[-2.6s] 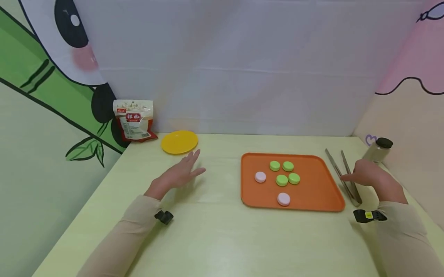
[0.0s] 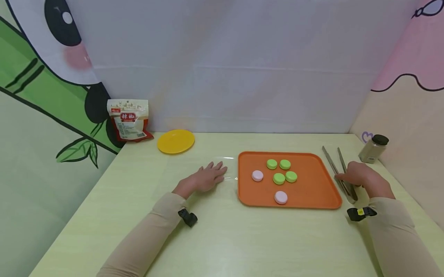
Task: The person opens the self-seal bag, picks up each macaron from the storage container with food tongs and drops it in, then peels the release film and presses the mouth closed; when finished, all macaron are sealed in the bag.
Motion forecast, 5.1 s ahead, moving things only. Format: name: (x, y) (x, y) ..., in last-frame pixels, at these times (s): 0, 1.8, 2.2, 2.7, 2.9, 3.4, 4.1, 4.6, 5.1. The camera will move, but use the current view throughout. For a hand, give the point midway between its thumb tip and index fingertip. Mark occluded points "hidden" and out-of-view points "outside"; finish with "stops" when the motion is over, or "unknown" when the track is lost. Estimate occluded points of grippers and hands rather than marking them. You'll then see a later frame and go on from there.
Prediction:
metal food tongs: (341, 175) (342, 165) (334, 154) (321, 160) (322, 162) (315, 165) (316, 168) (315, 165) (295, 162)
green macaron: (285, 164) (285, 164) (285, 164) (285, 164) (285, 164) (285, 164) (285, 163) (285, 159) (262, 159)
right hand: (335, 180) (339, 173) (331, 163) (320, 168) (321, 169) (315, 171) (315, 173) (316, 170) (295, 168)

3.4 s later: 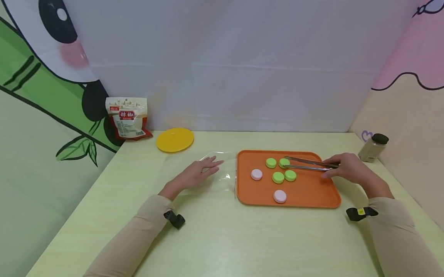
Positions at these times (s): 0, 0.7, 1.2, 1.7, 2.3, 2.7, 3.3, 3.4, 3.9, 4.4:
metal food tongs: (314, 165) (315, 168) (314, 165) (293, 163) (250, 165) (237, 166) (231, 167) (230, 165) (225, 167) (227, 169)
green macaron: (284, 162) (284, 162) (284, 158) (261, 158) (222, 163) (214, 165) (203, 167) (204, 167) hidden hidden
right hand: (314, 170) (314, 172) (315, 170) (295, 167) (249, 170) (240, 172) (230, 170) (228, 169) (225, 169) (228, 172)

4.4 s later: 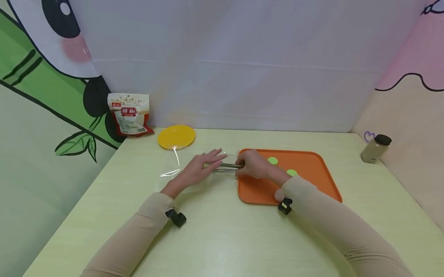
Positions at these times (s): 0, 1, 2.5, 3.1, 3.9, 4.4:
metal food tongs: (228, 167) (221, 164) (230, 164) (234, 167) (253, 176) (255, 172)
right hand: (229, 171) (218, 167) (229, 167) (238, 171) (257, 180) (260, 176)

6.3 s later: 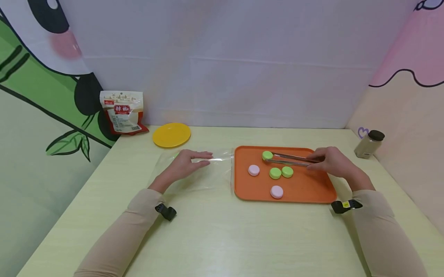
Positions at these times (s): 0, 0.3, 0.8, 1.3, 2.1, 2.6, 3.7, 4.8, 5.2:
metal food tongs: (297, 160) (287, 159) (251, 162) (229, 162) (218, 160) (218, 158) (218, 160) (244, 160) (278, 156)
green macaron: (267, 155) (256, 155) (224, 160) (202, 166) hidden hidden hidden hidden hidden
right hand: (298, 164) (288, 164) (255, 168) (234, 169) (216, 164) (216, 163) (214, 163) (248, 165) (281, 163)

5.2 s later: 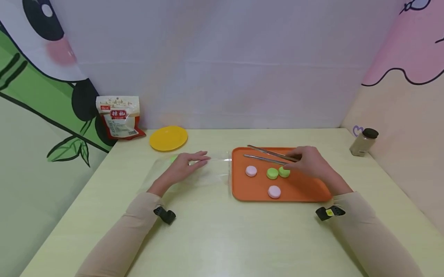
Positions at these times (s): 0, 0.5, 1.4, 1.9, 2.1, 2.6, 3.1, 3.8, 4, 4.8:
metal food tongs: (274, 156) (302, 163) (312, 174) (312, 172) (312, 172) (313, 173) (314, 170) (277, 167) (266, 167) (223, 168)
green macaron: (284, 172) (284, 172) (284, 172) (284, 170) (285, 170) (285, 170) (286, 166) (249, 164) (236, 165) (197, 172)
right hand: (277, 163) (306, 167) (314, 177) (313, 176) (313, 177) (316, 177) (318, 175) (282, 171) (270, 172) (231, 173)

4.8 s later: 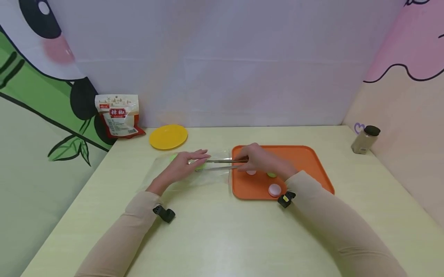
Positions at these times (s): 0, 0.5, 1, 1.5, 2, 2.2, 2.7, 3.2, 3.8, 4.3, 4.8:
metal food tongs: (224, 164) (214, 164) (209, 166) (208, 167) (208, 166) (209, 166) (206, 166) (205, 165) (209, 163) (207, 166) (203, 167)
green macaron: (199, 168) hidden hidden hidden hidden hidden hidden (165, 165) hidden hidden (164, 166)
right hand: (232, 169) (215, 169) (205, 170) (205, 170) (203, 167) (202, 168) (198, 170) (194, 169) (202, 168) (201, 173) (196, 171)

